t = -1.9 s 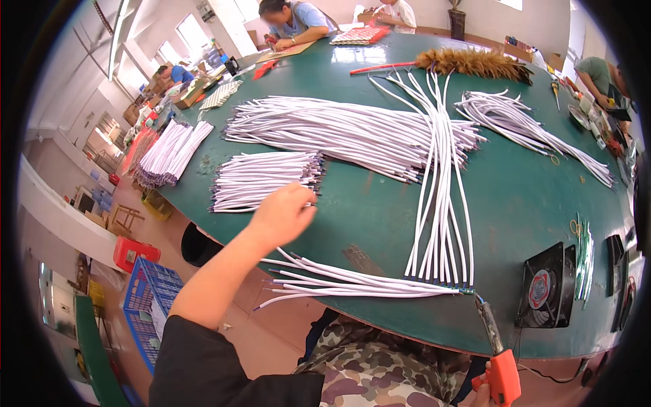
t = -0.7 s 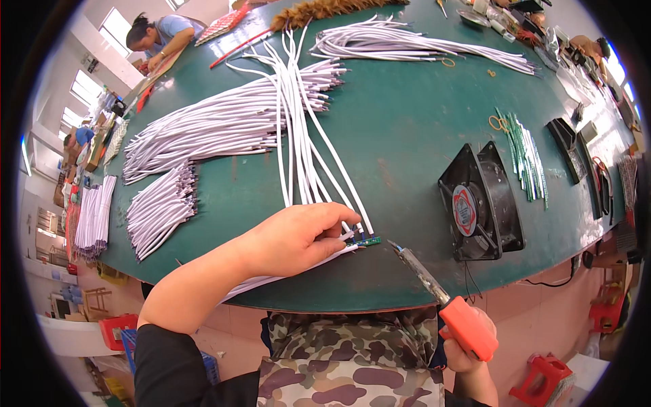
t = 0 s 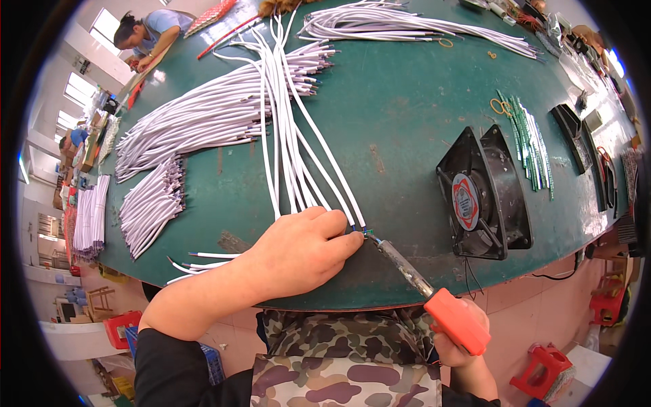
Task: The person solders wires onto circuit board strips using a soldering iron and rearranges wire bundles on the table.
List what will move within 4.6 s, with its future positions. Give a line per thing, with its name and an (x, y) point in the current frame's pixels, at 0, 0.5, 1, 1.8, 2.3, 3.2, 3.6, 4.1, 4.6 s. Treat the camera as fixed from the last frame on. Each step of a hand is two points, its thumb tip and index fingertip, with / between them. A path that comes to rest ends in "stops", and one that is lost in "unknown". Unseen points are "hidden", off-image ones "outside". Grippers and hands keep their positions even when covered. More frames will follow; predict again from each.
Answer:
orange soldering gun: (439, 303) (436, 302) (435, 303) (433, 303) (446, 305) (455, 308) (459, 312) (450, 327) (482, 333)
circuit board strip with white wires: (325, 209) (325, 209) (325, 209) (325, 209) (325, 209) (325, 209) (325, 209) (328, 238) (327, 232)
short white wire: (236, 256) (236, 256) (237, 255) (236, 256) (236, 256) (236, 259) (277, 252) hidden hidden
left hand: (335, 252)/(358, 240) (336, 254)/(357, 240) (337, 255)/(356, 239) (337, 255)/(357, 239) (336, 254)/(356, 240) (336, 253)/(357, 237) (260, 278)/(270, 250) (260, 284)/(270, 260) (267, 276)/(285, 256)
right hand: (435, 328)/(438, 318) (430, 330)/(438, 313) (431, 327)/(443, 304) (432, 325)/(440, 304) (439, 329)/(441, 320) (443, 332)/(457, 306) (444, 336)/(459, 308) (438, 346)/(452, 318) (462, 341)/(470, 327)

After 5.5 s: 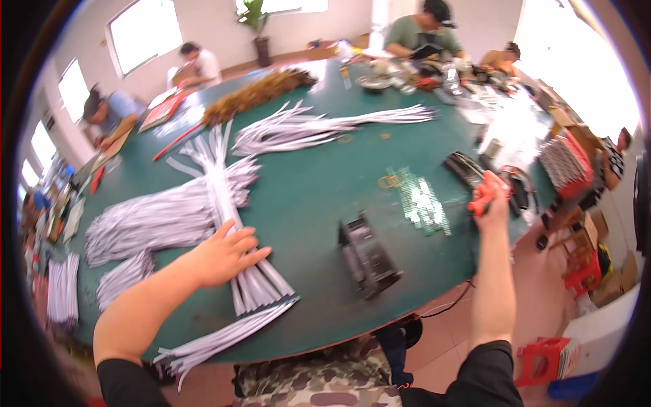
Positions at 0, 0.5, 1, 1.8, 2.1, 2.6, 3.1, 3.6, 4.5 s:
circuit board strip with white wires: (267, 304) (283, 302) (299, 222) hidden (61, 147) (233, 268) (262, 271) (278, 263) (290, 277)
left hand: (237, 263)/(266, 251) (241, 247)/(247, 246) (216, 182)/(217, 177) unknown
right hand: (496, 182)/(487, 179) (505, 202)/(506, 201) (252, 320)/(283, 253) unknown

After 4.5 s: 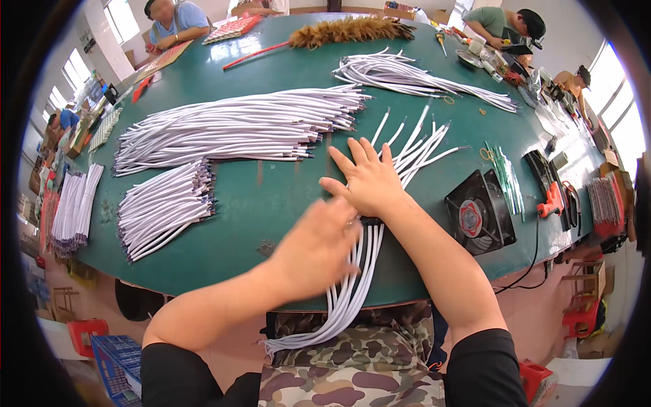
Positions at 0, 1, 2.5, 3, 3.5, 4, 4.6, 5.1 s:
orange soldering gun: (554, 193) (554, 193) (600, 184) (585, 197) (497, 201) (420, 200) (426, 202) (425, 192)
circuit board strip with white wires: (367, 221) (331, 228) (343, 217) (352, 188) (346, 198) (353, 199) stops
short white wire: hidden hidden hidden hidden hidden (159, 247) (247, 228) (268, 236)
left hand: (353, 263)/(359, 224) (359, 311)/(371, 266) (320, 342)/(324, 331) (378, 324)/(387, 318) (287, 361)/(297, 341) (206, 227)/(203, 213) (318, 249)/(326, 238) (333, 276)/(336, 269)
right hand: (325, 180)/(337, 148) (325, 203)/(330, 161) (590, 215)/(590, 207) (560, 265)/(563, 225) (494, 277)/(502, 230) (416, 255)/(404, 221) (418, 260)/(407, 227) (420, 255)/(407, 220)

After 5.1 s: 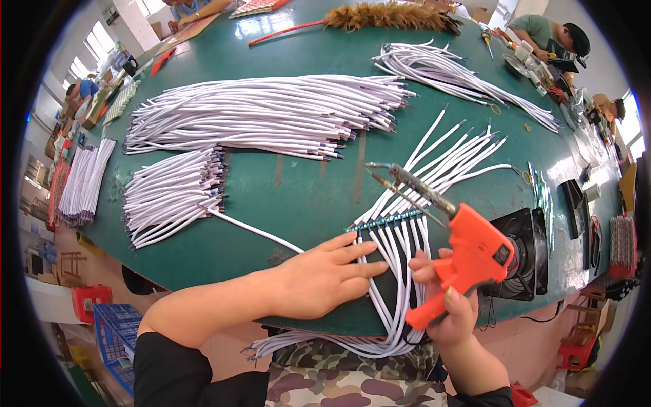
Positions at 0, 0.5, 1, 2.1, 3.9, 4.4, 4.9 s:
orange soldering gun: (472, 230) (449, 230) (452, 238) (490, 274) (427, 305) stops
circuit board strip with white wires: (387, 221) (379, 232) stops
short white wire: (285, 243) (280, 250) (231, 266) (250, 245) hidden hidden (254, 236)
left hand: (351, 297)/(355, 288) (337, 308)/(348, 300) (320, 258)/(342, 243) (322, 254)/(335, 247) unknown
right hand: (450, 296)/(441, 250) (442, 297)/(428, 256) (432, 307)/(422, 262) (469, 329)/(470, 283) (430, 337)/(426, 321) stops

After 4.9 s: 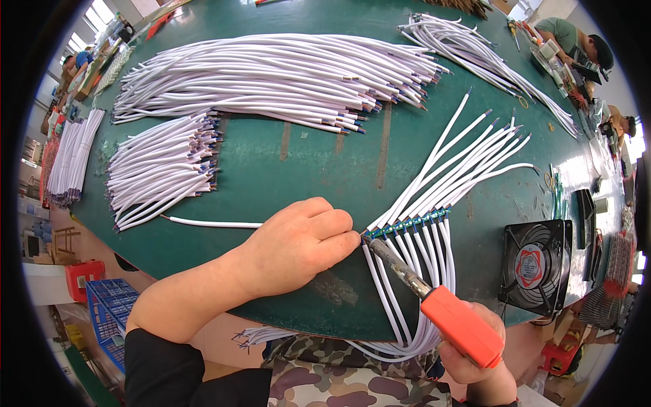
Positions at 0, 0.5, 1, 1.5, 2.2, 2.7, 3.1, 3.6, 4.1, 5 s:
orange soldering gun: (444, 309) (443, 309) (468, 308) (460, 306) (491, 301) (492, 300) (487, 299) (479, 306) (482, 297) (461, 296)
short white wire: (254, 225) (254, 226) (254, 226) (254, 227) (244, 247) stops
short white wire: hidden hidden hidden hidden hidden (151, 214) (170, 238) (204, 235) (247, 228) (260, 225)
left hand: (331, 249)/(354, 239) (332, 251)/(354, 239) (332, 250)/(354, 240) (334, 250)/(352, 238) (254, 235)/(256, 218) (211, 191)/(210, 178) (255, 216)/(283, 190) (315, 230)/(346, 210) (343, 241)/(362, 238) (340, 248)/(362, 238)
right hand: (444, 344)/(444, 327) (442, 344)/(443, 327) (456, 346)/(458, 323) (453, 342)/(452, 325) (467, 335)/(480, 309) (466, 337)/(481, 309) (473, 338)/(483, 309) (465, 345)/(473, 318) (467, 341)/(478, 308) (455, 337)/(460, 312)

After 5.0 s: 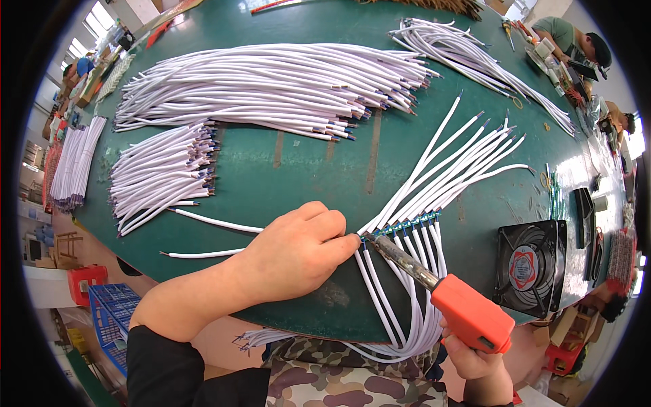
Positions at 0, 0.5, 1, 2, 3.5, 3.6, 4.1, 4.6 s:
orange soldering gun: (454, 298) (448, 300) (445, 303) (442, 303) (491, 300) stops
short white wire: (256, 230) (257, 230) (258, 230) (257, 230) (257, 247) stops
left hand: (333, 252)/(354, 242) (335, 253)/(354, 241) (335, 254)/(354, 240) (335, 254)/(355, 240) (214, 239)/(214, 228) (189, 217)/(188, 206) (205, 191)/(204, 181) (215, 195)/(219, 184)
right hand: (449, 340)/(453, 314) (445, 338)/(445, 320) (443, 340)/(443, 327) (441, 341)/(439, 322) (468, 338)/(481, 309) stops

